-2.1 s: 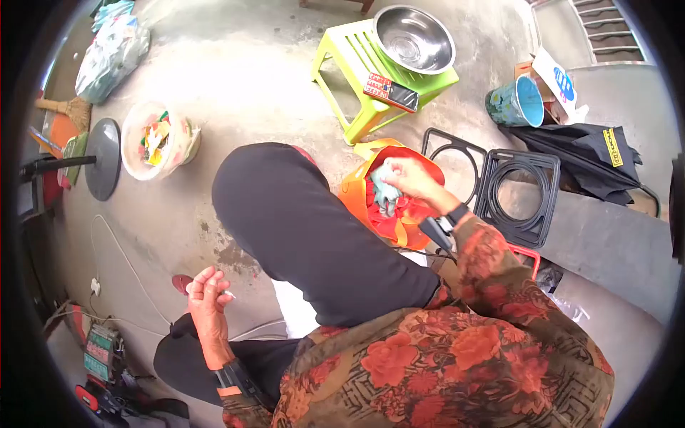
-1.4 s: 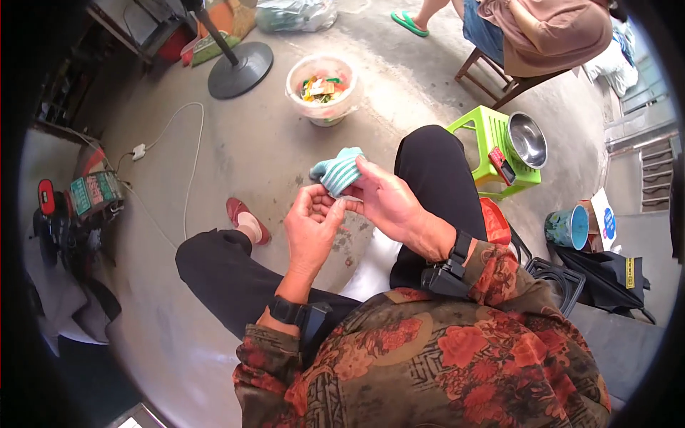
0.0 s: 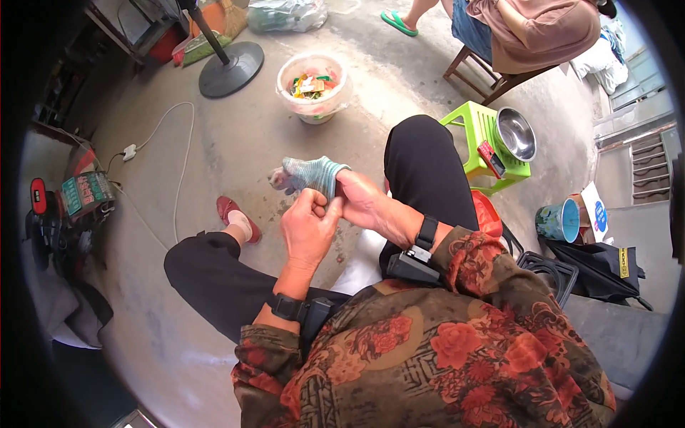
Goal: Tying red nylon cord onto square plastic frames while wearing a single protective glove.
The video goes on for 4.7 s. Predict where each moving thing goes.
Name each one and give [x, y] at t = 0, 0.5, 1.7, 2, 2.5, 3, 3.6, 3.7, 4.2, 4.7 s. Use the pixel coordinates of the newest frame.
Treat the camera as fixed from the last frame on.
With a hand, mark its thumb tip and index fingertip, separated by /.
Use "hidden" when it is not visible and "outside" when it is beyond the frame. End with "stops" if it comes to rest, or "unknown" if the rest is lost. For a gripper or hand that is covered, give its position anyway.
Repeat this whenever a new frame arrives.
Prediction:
black square plastic frame: [511, 240] [511, 240] [511, 240] [511, 240] [511, 240] [511, 240] [511, 240] [511, 240] [511, 240] [483, 256]
left hand: [330, 201]/[322, 206] [328, 216]/[320, 223] [371, 249]/[364, 256] [357, 237]/[348, 244] [327, 221]/[327, 214] [340, 214]/[336, 207] [355, 226]/[354, 223] [354, 223]/[351, 221] [320, 178]/[321, 180] [318, 191]/[314, 195]
right hand: [323, 174]/[301, 171] [309, 183]/[297, 195] [291, 214]/[292, 195] [309, 209]/[315, 194] [336, 212]/[336, 209] [338, 218]/[339, 211] [343, 192]/[344, 185] [342, 184]/[342, 177] [543, 179]/[538, 176] [473, 267]/[470, 270]

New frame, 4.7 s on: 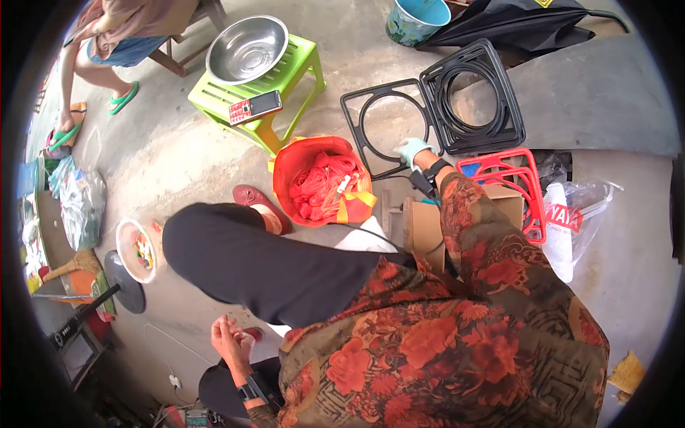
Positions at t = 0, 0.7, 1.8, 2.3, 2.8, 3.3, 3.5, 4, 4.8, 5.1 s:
black square plastic frame: [392, 126] [396, 127] [442, 89] [216, 48] [197, 340] [231, 362] [236, 367] [228, 378] outside [201, 391]
left hand: [220, 318]/[224, 319] [230, 310]/[233, 312] [236, 318]/[238, 319] [225, 341]/[224, 338] [223, 416]/[222, 402] [269, 417]/[269, 413] [275, 421]/[273, 415] outside/[268, 425] outside [258, 423]/outside
right hand: [392, 151]/[395, 152] [363, 155]/[380, 143] [445, 87]/[445, 87] [381, 1]/[351, 13] [173, 303]/[196, 309] [194, 339]/[213, 337] [192, 343]/[203, 338] [183, 327]/[188, 322] [179, 310]/[175, 303] [164, 335]/[176, 335]

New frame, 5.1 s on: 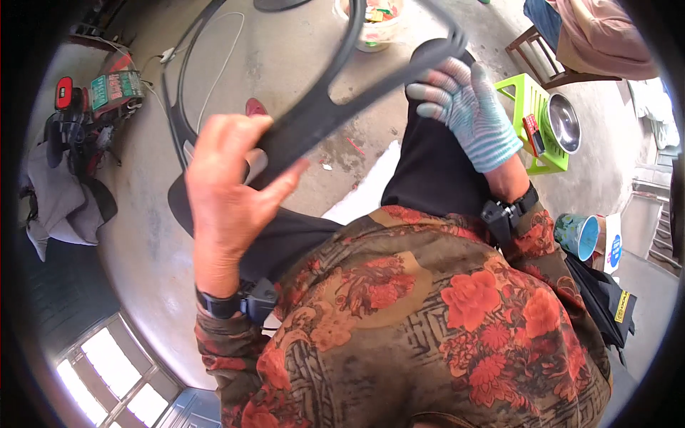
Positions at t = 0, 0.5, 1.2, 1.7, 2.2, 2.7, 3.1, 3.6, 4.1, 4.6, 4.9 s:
black square plastic frame: [278, 70] [276, 112] [276, 167] [273, 159] [262, 165] [254, 168] [250, 176] [248, 167] [252, 170] [227, 182] [232, 167]
left hand: [282, 164]/[267, 121] [301, 210]/[287, 180] [322, 220]/[317, 224] [337, 215]/[340, 178] [336, 166]/[336, 168] [293, 107]/[299, 116] [265, 95]/[270, 103] [290, 98]/[296, 104] [279, 96]/[286, 100] [237, 138]/[240, 141] [240, 121]/[246, 132]
right hand: [472, 62]/[430, 63] [417, 100]/[398, 92] [411, 111]/[390, 99] [403, 117]/[384, 111] [390, 147]/[373, 128] [393, 165]/[375, 140] [393, 170]/[377, 145] [380, 191]/[364, 160] [383, 187]/[365, 163] [553, 138]/[536, 131] [517, 192]/[512, 192]

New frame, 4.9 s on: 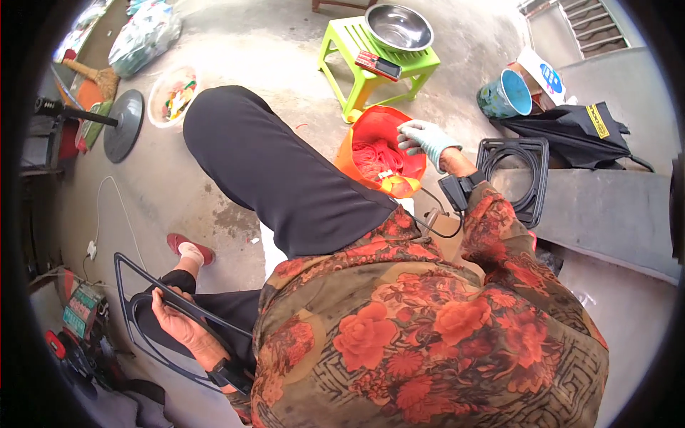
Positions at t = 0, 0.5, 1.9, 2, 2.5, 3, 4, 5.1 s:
black square plastic frame: [177, 324] [165, 313] [174, 306] [178, 308] [175, 338] [158, 351] [151, 353] [135, 372]
red nylon cord bundle: hidden [372, 159] [398, 136] [409, 131] [353, 90] [184, 267] [153, 263] [166, 277]
left hand: [154, 291]/[163, 295] [157, 279]/[164, 289] [147, 270]/[155, 271] [142, 278]/[148, 275] [158, 290]/[165, 295] [185, 306]/[170, 242] [158, 280]/[170, 260] [166, 296]/[180, 272]
right hand: [403, 129]/[399, 131] [375, 154]/[378, 151] [415, 118]/[403, 115] [420, 114]/[406, 110] [364, 81]/[354, 63] [167, 281]/[153, 254] [122, 270]/[69, 164] [76, 229]/[51, 193]

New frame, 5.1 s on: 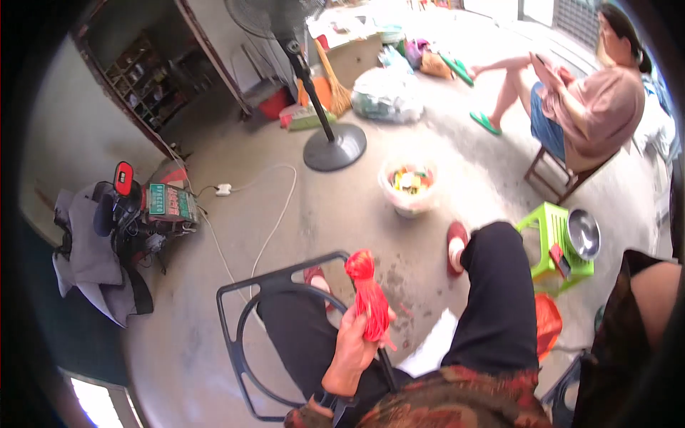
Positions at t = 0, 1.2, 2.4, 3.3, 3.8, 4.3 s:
black square plastic frame: [300, 337] [302, 326] [414, 315] stops
red nylon cord bundle: [368, 294] [372, 281] [539, 243] [580, 245] [444, 318] [444, 321]
left hand: [357, 306]/[380, 301] [363, 296]/[384, 291] [408, 315]/[408, 319] [389, 304]/[391, 318] [424, 319]/[421, 316] [404, 310]/[404, 313]
right hand: [454, 218]/[436, 159] [488, 255]/[479, 218] [553, 221]/[546, 226] [598, 227]/[589, 232] [422, 319]/[414, 312] [419, 326]/[422, 328]

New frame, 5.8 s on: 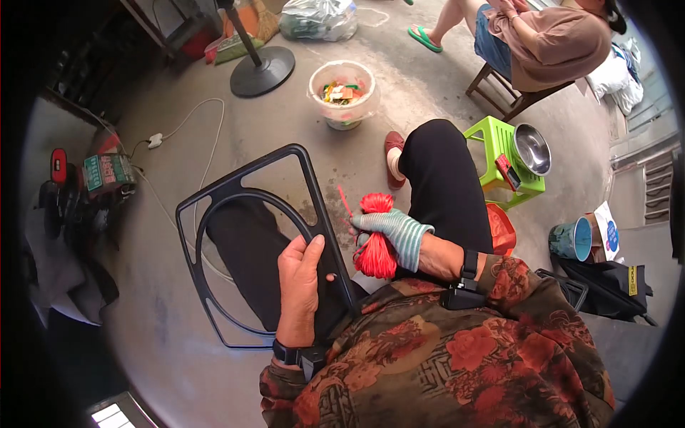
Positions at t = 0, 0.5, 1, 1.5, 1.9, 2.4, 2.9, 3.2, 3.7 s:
black square plastic frame: [260, 257] [273, 247] [294, 236] [276, 236] [285, 228] [307, 223] [318, 221] [307, 226] [262, 252]
red nylon cord bundle: [376, 238] [358, 239] [372, 232] [367, 243] [369, 238] [357, 243] [352, 245] [355, 236] [331, 202]
left hand: [320, 238]/[325, 237] [300, 234]/[303, 226] [337, 229]/[337, 212] [331, 227]/[335, 224] [337, 225]/[339, 221] [327, 230]/[327, 231] [323, 233]/[327, 233] [313, 238]/[313, 239] [363, 256]/[364, 257]
right hand: [356, 218]/[356, 222] [338, 223]/[337, 228] [351, 218]/[348, 218] [340, 232]/[338, 234] [346, 234]/[344, 233] [335, 226]/[336, 226] [327, 236]/[327, 236] [332, 225]/[333, 229] [349, 178]/[337, 181]

